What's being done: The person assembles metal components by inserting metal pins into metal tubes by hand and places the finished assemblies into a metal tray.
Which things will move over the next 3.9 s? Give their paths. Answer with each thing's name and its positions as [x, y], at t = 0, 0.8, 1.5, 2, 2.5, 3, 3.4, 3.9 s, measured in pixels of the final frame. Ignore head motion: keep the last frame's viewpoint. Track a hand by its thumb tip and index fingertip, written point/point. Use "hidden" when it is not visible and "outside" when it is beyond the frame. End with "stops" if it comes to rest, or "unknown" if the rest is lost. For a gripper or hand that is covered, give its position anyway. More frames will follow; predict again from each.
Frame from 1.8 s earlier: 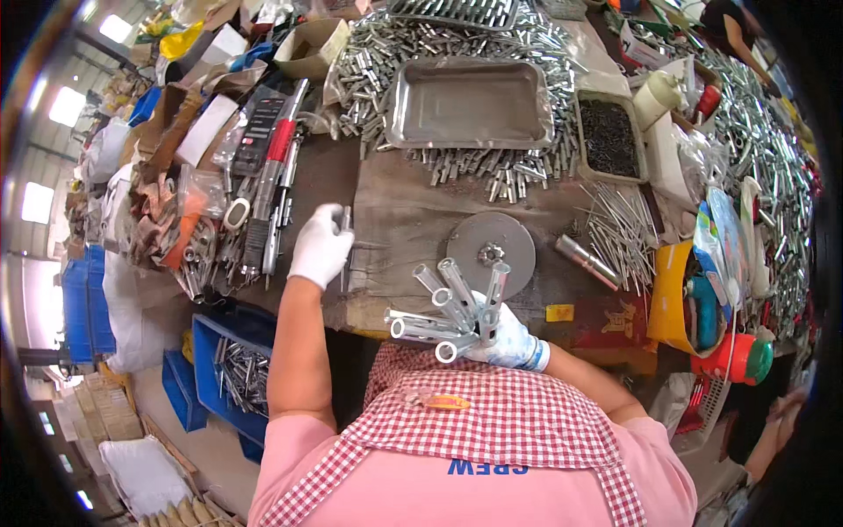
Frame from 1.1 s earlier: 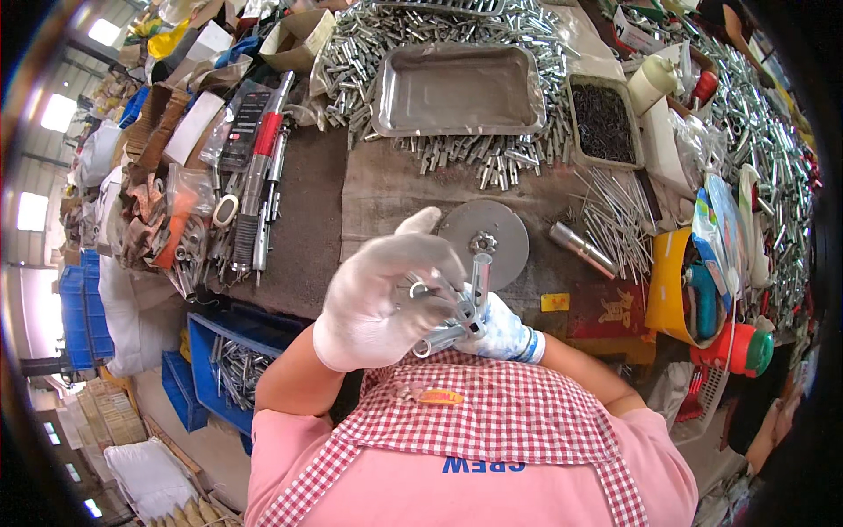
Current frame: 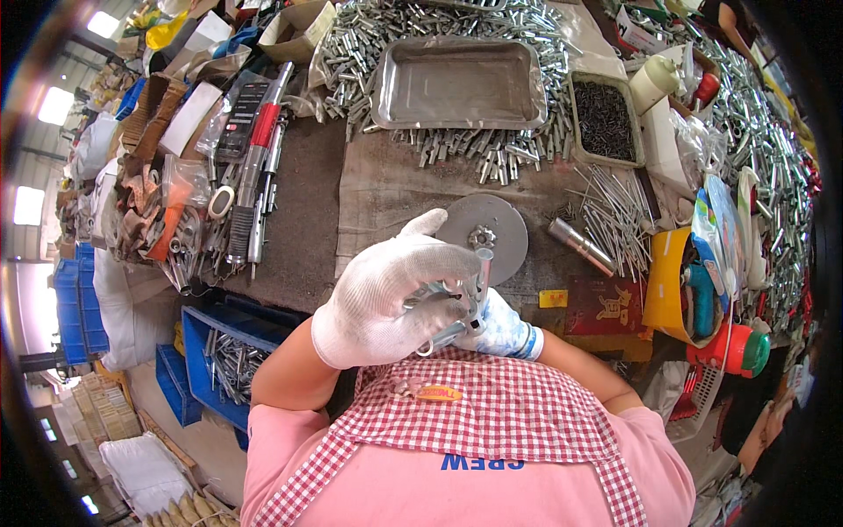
bunch of silver metal tubes: [461, 311] [454, 301] [553, 300] [559, 305] [540, 245] [510, 170] [478, 106] [422, 101]
left hand: [464, 321]/[476, 269] [462, 307]/[446, 204] [543, 324]/[511, 249] [569, 352]/[594, 239] [560, 350]/[585, 325] [576, 331]/[581, 312] [518, 46]/[513, 42] [447, 59]/[433, 64]
right hand: [447, 337]/[435, 307] [450, 343]/[428, 294] [571, 268]/[545, 252] [576, 288]/[565, 260] [532, 306]/[550, 271] [539, 303]/[546, 273] [541, 303]/[589, 211] [485, 118]/[501, 90]

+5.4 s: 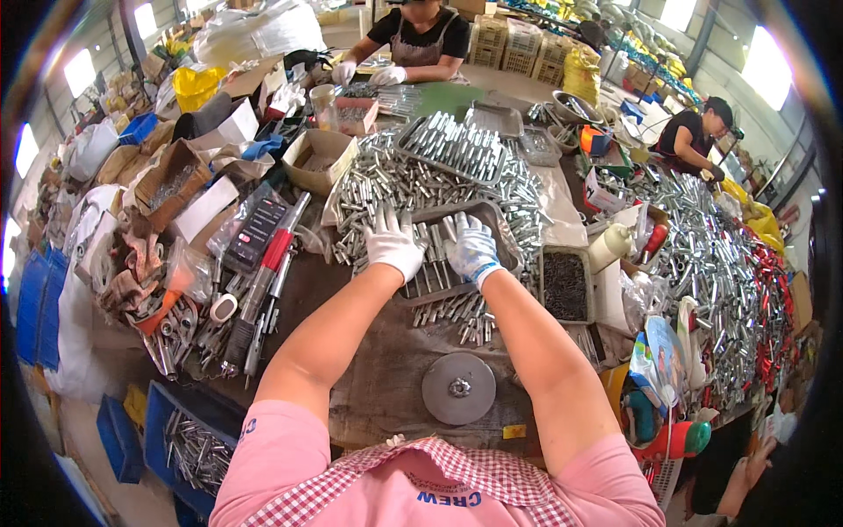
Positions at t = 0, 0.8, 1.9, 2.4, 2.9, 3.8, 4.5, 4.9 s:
bunch of silver metal tubes: [432, 257] [448, 249] [436, 251] stops
left hand: [423, 240]/[400, 210] [441, 255]/[419, 214] [306, 287]/[287, 250] [192, 484]/[185, 491] [242, 455]/[231, 450] [463, 444]/[460, 446] [475, 337]/[459, 324] [459, 327]/[452, 322]
right hand: [446, 244]/[466, 217] [468, 238]/[472, 214] [481, 253]/[483, 236] [480, 381]/[471, 343] [398, 483]/[371, 432] [550, 464]/[498, 417] [563, 334]/[562, 334] [550, 344]/[548, 346]

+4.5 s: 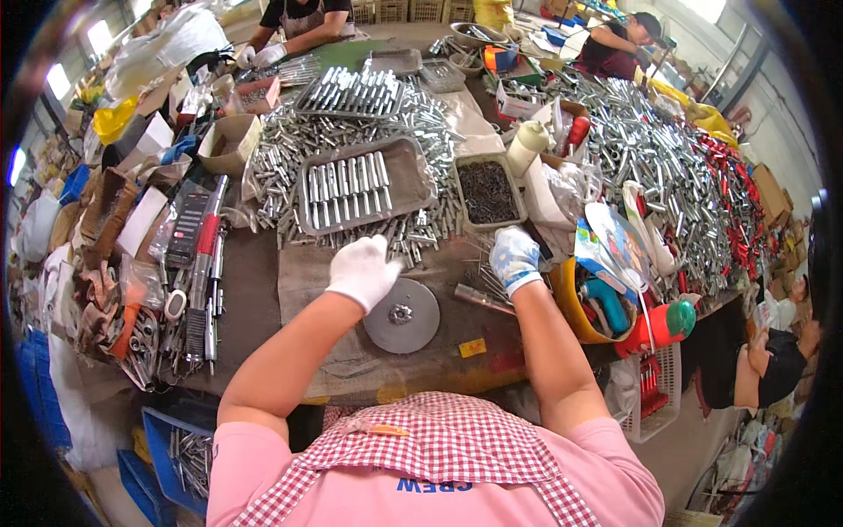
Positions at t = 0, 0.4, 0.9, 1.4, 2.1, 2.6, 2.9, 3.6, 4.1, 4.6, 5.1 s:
short metal sleeve: hidden hidden [375, 265] [377, 324] [382, 339] [383, 343] [386, 351] [398, 354] [392, 340] stops
thin metal pin: hidden hidden hidden [474, 272] [427, 336] [431, 330] [415, 349] [417, 350] [426, 327] [413, 325] hidden
left hand: [402, 263]/[384, 255] [389, 260]/[383, 258] [374, 277]/[371, 266] [378, 330]/[378, 322] [385, 348]/[384, 342] [385, 353]/[383, 337] [385, 360]/[385, 344] [393, 363]/[397, 352] [391, 349]/[392, 341] stops
right hand: [502, 245]/[502, 245] [490, 257]/[488, 259] [495, 258]/[491, 259] [481, 272]/[474, 258] [449, 333]/[438, 323] [446, 361]/[432, 345] [445, 351]/[427, 340] [432, 356]/[426, 347] [471, 273]/[478, 271] [469, 274]/[460, 261] [410, 343]/[402, 334]

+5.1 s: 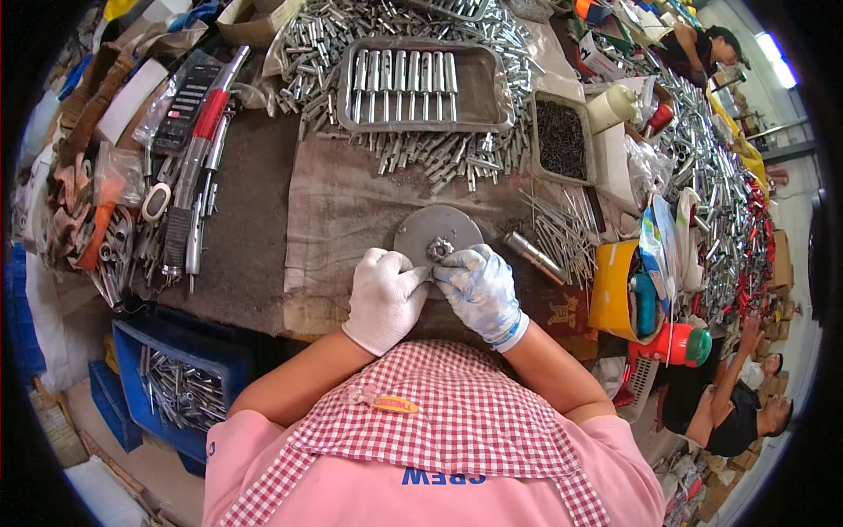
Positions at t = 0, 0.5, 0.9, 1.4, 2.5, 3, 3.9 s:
short metal sleeve: [425, 278] [426, 279] [424, 277] hidden [427, 277] [409, 280] [224, 225]
thin metal pin: hidden hidden hidden hidden [469, 273] [436, 295] [215, 270]
thick steel cylinder tool: [535, 258] [535, 258] [535, 258] [535, 258] [463, 295] [534, 273] [536, 255]
right hand: [445, 284]/[440, 272] [443, 285]/[446, 274] [441, 295]/[437, 278] [470, 289]/[472, 256] [481, 318]/[482, 278] [537, 296]/[545, 261] [540, 204]/[542, 199]

